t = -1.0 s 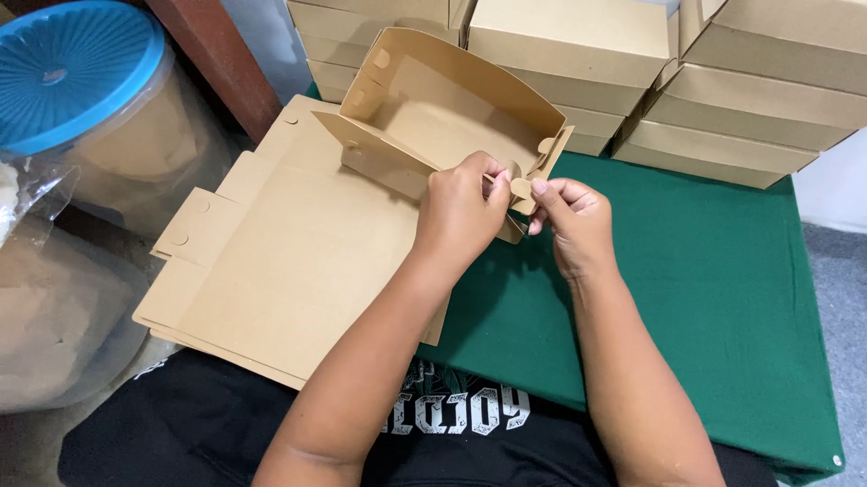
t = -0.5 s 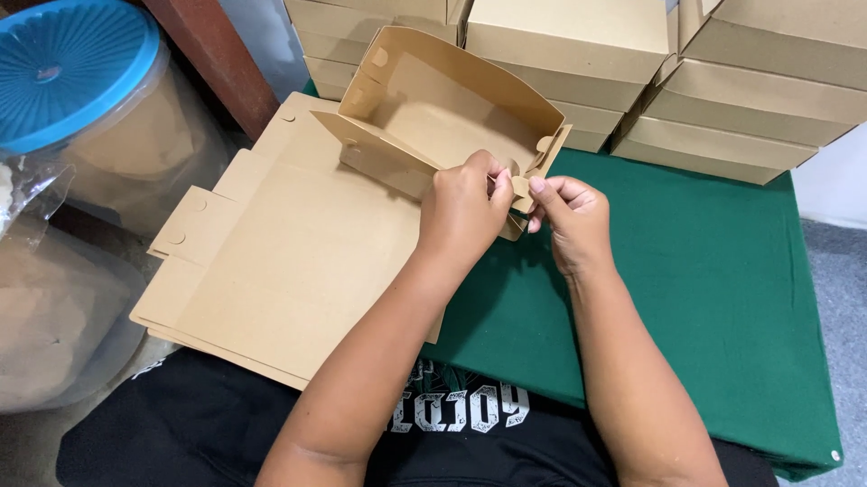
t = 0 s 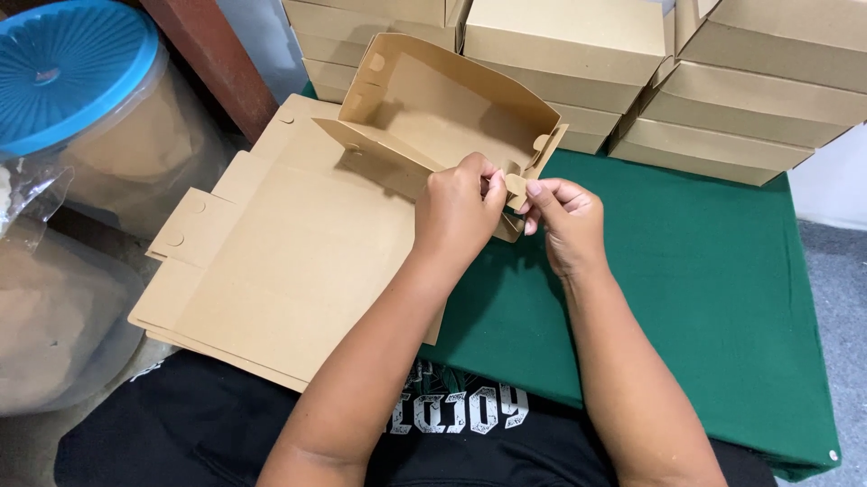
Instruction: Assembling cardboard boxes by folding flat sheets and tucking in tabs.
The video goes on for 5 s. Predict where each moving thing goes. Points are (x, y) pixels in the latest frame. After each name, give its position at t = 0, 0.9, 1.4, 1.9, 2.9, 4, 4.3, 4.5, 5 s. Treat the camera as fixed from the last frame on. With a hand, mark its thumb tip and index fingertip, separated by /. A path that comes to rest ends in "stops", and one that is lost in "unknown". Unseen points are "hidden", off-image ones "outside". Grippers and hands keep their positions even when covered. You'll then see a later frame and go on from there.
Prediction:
partly folded brown cardboard box: (439, 137) (438, 137) (433, 134) (436, 134) (463, 148) (406, 194) (401, 192) (401, 189) (393, 186)
left hand: (492, 179)/(491, 184) (503, 183)/(491, 194) (501, 194)/(501, 186) (505, 196)/(513, 183) (519, 227)/(526, 228) (505, 211)/(510, 196) (498, 203)/(502, 175) (505, 226)/(493, 192) (492, 196)/(488, 181)
right hand: (527, 180)/(525, 193) (514, 189)/(514, 198) (514, 189)/(512, 196) (524, 180)/(523, 187) (607, 162)/(578, 145) (583, 164)/(557, 179) (521, 213)/(521, 203) (521, 200)/(522, 191) (497, 231)/(502, 198)

